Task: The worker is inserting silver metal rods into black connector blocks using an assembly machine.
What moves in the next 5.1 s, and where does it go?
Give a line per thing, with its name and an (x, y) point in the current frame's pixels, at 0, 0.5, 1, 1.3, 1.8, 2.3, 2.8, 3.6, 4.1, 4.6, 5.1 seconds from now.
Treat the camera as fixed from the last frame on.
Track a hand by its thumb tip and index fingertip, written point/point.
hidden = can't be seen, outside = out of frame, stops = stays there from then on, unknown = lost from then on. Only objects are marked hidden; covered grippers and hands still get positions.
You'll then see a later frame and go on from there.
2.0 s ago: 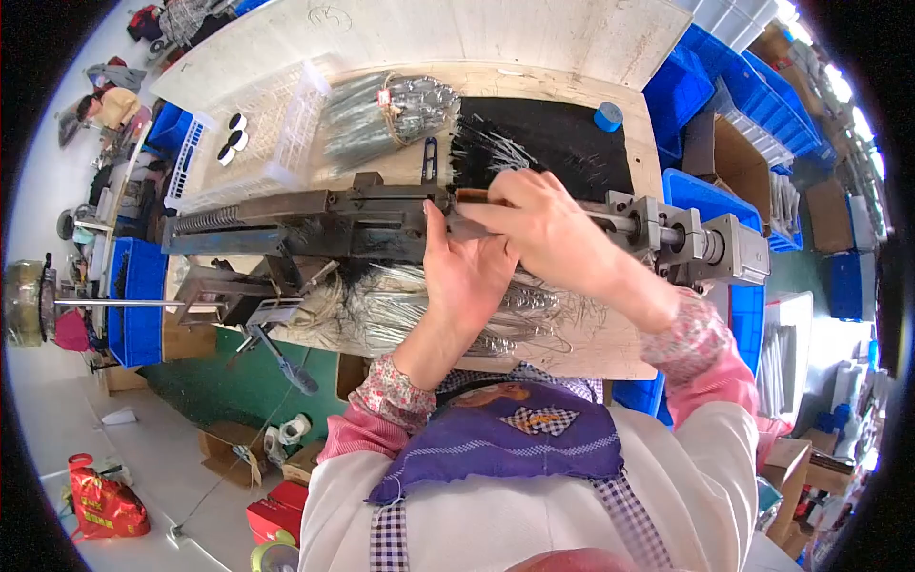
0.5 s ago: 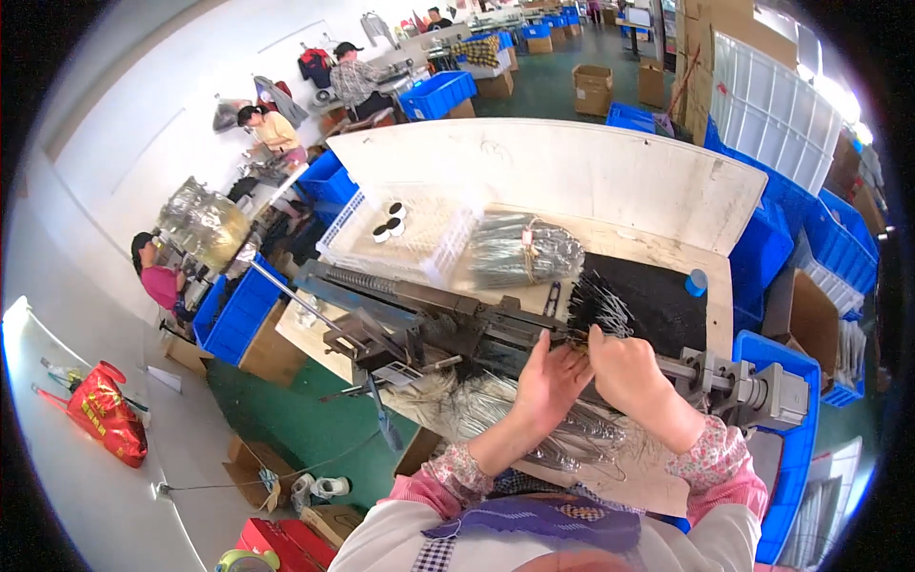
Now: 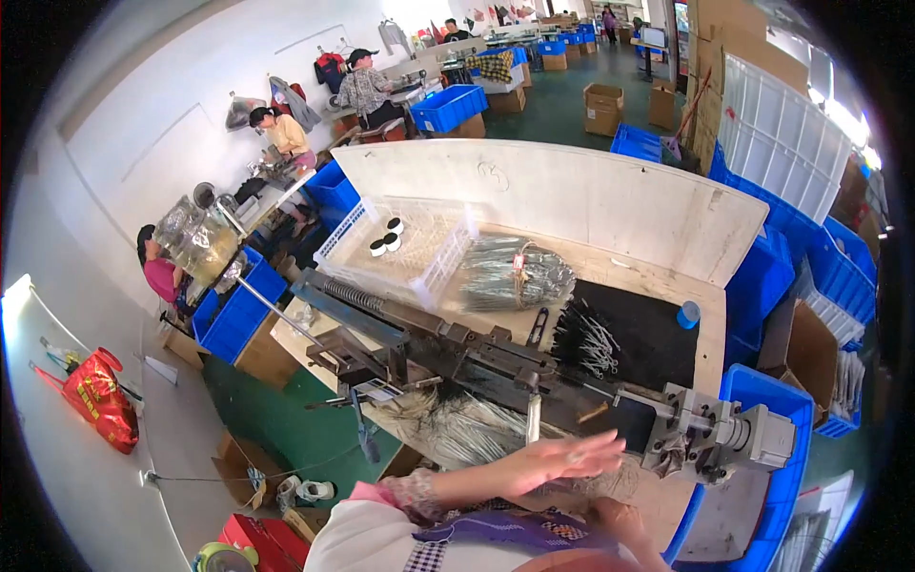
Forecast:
flat grey metal comb: hidden (682, 483) (713, 463) (572, 486) (608, 480) (669, 423) (589, 394) (605, 381) (561, 353) (559, 371) (589, 458)
clamp lever with whitish handle: (533, 418) (533, 418) (533, 418) (533, 418) (533, 418) (533, 418) (510, 388) (463, 387) (463, 387) (477, 383) (519, 413)
looped wire with black bristles: hidden hidden hidden (542, 497) (575, 479) (486, 438) (529, 420) (596, 386) (539, 355) (549, 367) (567, 377)
left hand: (578, 457)/(614, 432) (529, 372)/(555, 354) (369, 425)/(339, 397) (363, 444)/(324, 420) (393, 440)/(362, 413) (485, 436)/(491, 440) (493, 388)/(495, 403) (582, 394)/(571, 392) (507, 407)/(520, 424) (467, 361)/(504, 387) (436, 406)/(452, 420)
right hand: (590, 519)/(595, 510) (662, 475)/(671, 472) (688, 454)/(695, 454) (549, 485)/(553, 480) (590, 480)/(591, 470) (658, 419)/(655, 402) (606, 398)/(602, 388) (602, 397)/(614, 385) (553, 360)/(558, 351) (570, 375)/(567, 366) (602, 455)/(584, 429)

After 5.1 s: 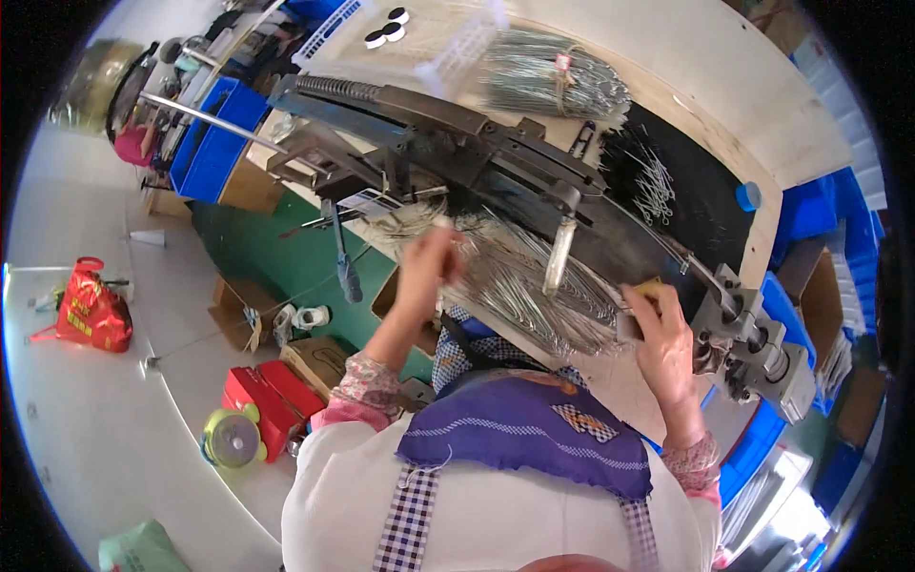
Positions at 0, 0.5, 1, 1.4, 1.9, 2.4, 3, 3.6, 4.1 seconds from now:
small yellow trough: (648, 289) (647, 267) (623, 309) (665, 196) (633, 217) (623, 213) (613, 200) (627, 198) (618, 207)
flat grey metal comb: (629, 323) (628, 311) (626, 301) (644, 253) (662, 187) (639, 195) (620, 211) (664, 183) hidden
left hand: (445, 222)/(463, 240) (434, 206)/(448, 220) (657, 241)/(653, 267) (622, 210)/(627, 238) (616, 195)/(658, 227) (568, 182)/(638, 210) (565, 177)/(632, 208) (558, 175)/(614, 212) (580, 179)/(625, 206)
right hand: (642, 322)/(631, 286) (654, 264)/(665, 262) (635, 307)/(645, 301) (687, 218)/(682, 199) (648, 205)/(636, 190) (653, 217)/(649, 200) (654, 219)/(648, 206) (676, 211)/(681, 188) (642, 273)/(643, 235)

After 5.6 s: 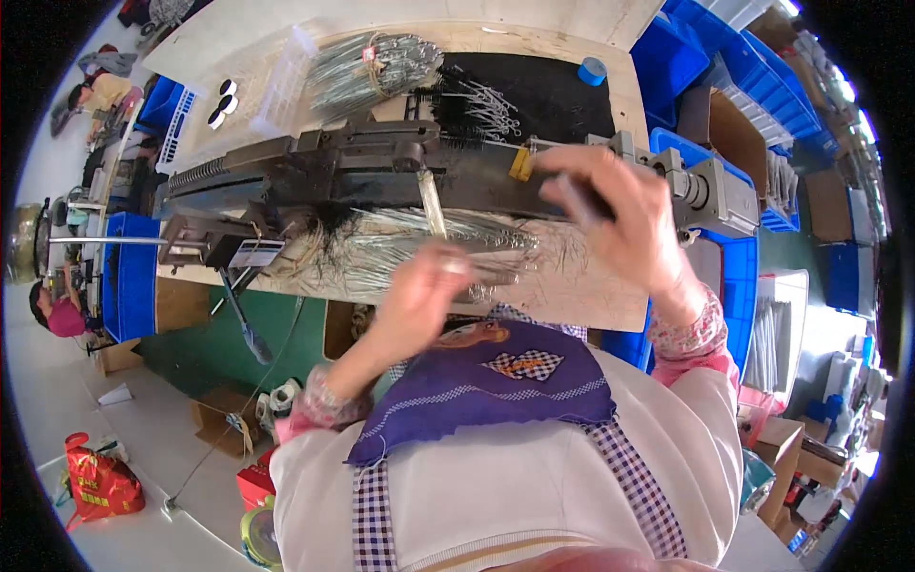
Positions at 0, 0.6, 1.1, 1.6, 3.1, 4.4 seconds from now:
small yellow trough: (522, 164) hidden hidden hidden (516, 180) (487, 153)
flat grey metal comb: (583, 197) (487, 181) (532, 141) (441, 134) hidden (491, 123)
clamp lever with whitish handle: (432, 204) (338, 195) (426, 206) stops
looped wire with black bristles: (486, 142) (462, 154) hidden hidden hidden hidden
looped wire with black bristles: hidden hidden (527, 159) (421, 135) (488, 142) (488, 142)
left hand: (457, 260)/(466, 259) (288, 212)/(290, 207) (519, 165)/(508, 171) (374, 188)/(414, 207) (297, 222)/(315, 224) (460, 146)/(478, 159)
right hand: (563, 203)/(545, 172) (515, 168)/(507, 155) (530, 152)/(530, 132) (445, 138)/(440, 122) (508, 180)/(530, 166) (481, 134)/(479, 136)

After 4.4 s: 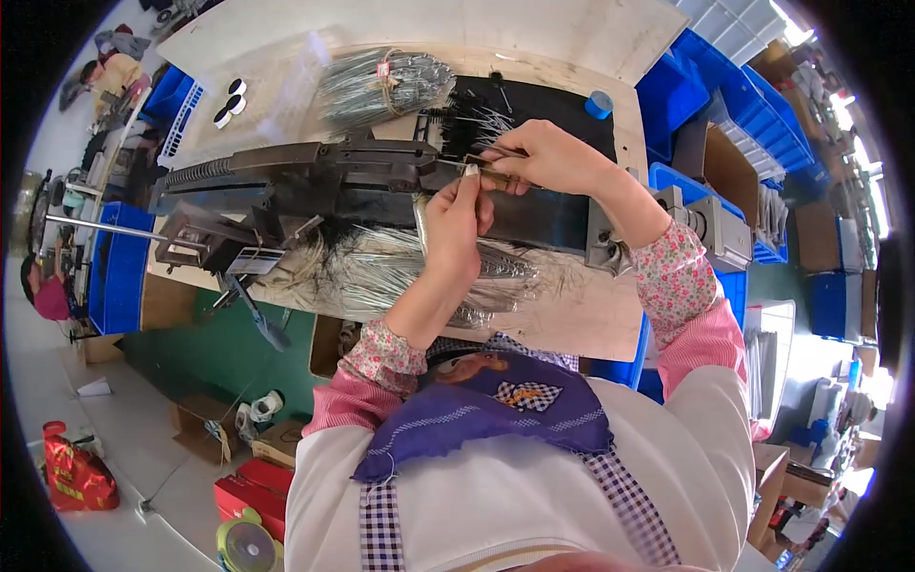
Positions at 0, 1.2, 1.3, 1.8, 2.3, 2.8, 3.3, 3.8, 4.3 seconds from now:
small yellow trough: (496, 180) (467, 168) (468, 168) (469, 162) (456, 158) (517, 213) (527, 215) stops
flat grey metal comb: (503, 150) (459, 151) (467, 155) (466, 144) (493, 242) (508, 308) (515, 310) (524, 312) (541, 317)
blue-handled feeder lever: (270, 332) (270, 332) (270, 332) (270, 332) (270, 332) (270, 332) (213, 347) (224, 348) (248, 350)
left hand: (473, 171)/(489, 186) (407, 168)/(469, 161) (408, 163)/(470, 157) (407, 161)/(469, 159) (400, 156)/(457, 166) (490, 216)/(505, 217) (229, 344)/(197, 338) (394, 279)/(391, 241) (515, 288)/(520, 254)
right hand: (493, 161)/(490, 163) (483, 157)/(477, 146) (488, 157)/(480, 148) (483, 154)/(480, 139) (490, 189)/(480, 152) (534, 317)/(524, 304) (533, 311)/(531, 298) (531, 317)/(536, 303) (574, 276)/(568, 255)

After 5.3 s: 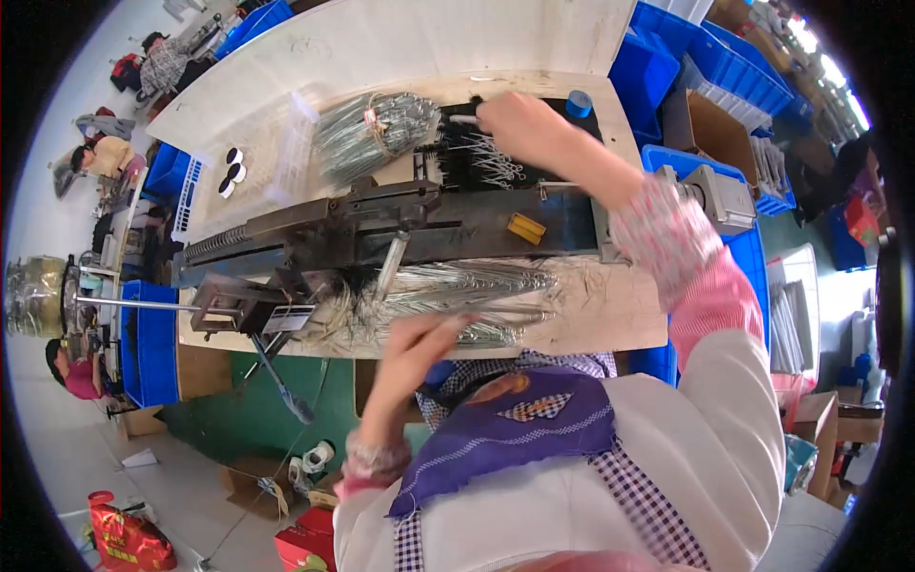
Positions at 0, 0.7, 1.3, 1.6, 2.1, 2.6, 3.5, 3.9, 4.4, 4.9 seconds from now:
small yellow trough: (526, 229) (526, 229) (526, 229) (526, 229) (515, 231) (506, 233) (535, 275) (548, 298) (465, 182) (470, 199)
flat grey metal comb: hidden (470, 197) (427, 207) (441, 201) (487, 265) hidden hidden hidden hidden (473, 161)
clamp lever with whitish handle: (390, 266) (380, 263) (369, 260) (360, 259) (430, 266) stops
looped wire with black bristles: (465, 317) (471, 187) (420, 201) (415, 199) (439, 196) (465, 192) stops
left hand: (441, 326)/(452, 334) (439, 207)/(445, 200) (345, 240)/(379, 249) (339, 239)/(388, 235) (390, 329)/(360, 313) (325, 329)/(318, 328) (515, 205)/(528, 226) (492, 198)/(504, 219) (468, 199)/(484, 212) (446, 202)/(497, 202)
right hand: (488, 139)/(487, 133) (478, 206)/(486, 192) (440, 210)/(441, 203) (457, 203)/(448, 198) (493, 244)/(473, 230) (518, 239)/(518, 212) (512, 242)/(515, 229) (548, 291)/(555, 276) (493, 176)/(475, 165) (473, 183)/(464, 184)

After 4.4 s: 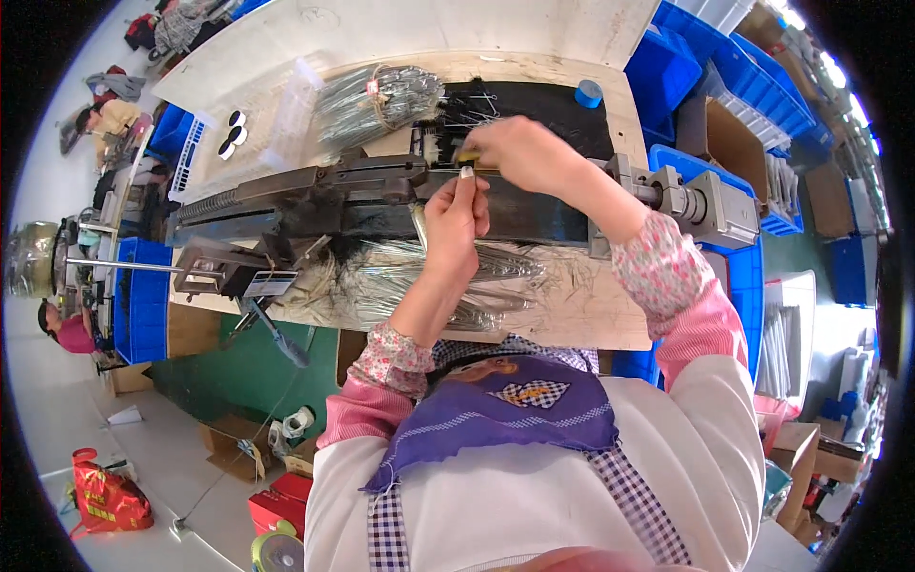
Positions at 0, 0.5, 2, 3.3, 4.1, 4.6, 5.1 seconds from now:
small yellow trough: (467, 154) (471, 172) (450, 167) (476, 213) stops
flat grey metal comb: hidden (478, 134) (468, 121) (595, 292) (581, 183) (486, 190) hidden
clamp lever with whitish handle: (420, 226) (420, 226) (420, 226) (420, 226) (420, 226) (381, 203) (348, 235)
blue-handled feeder lever: (290, 349) (290, 349) (290, 349) (260, 328) (278, 360) stops
U-shaped silver wire: hidden hidden hidden hidden (417, 233) (467, 229) (511, 226)
left hand: (468, 172)/(483, 187) (444, 172)/(499, 179) (377, 180)/(445, 178) (281, 331)/(235, 324) (450, 275)/(462, 273) (351, 214)/(358, 222) (497, 242)/(496, 238)
right hand: (497, 152)/(481, 138) (476, 157)/(466, 156) (482, 143)/(482, 125) (574, 293)/(579, 282) (542, 183)/(521, 162) (514, 188)/(496, 176) (507, 137)/(507, 130)

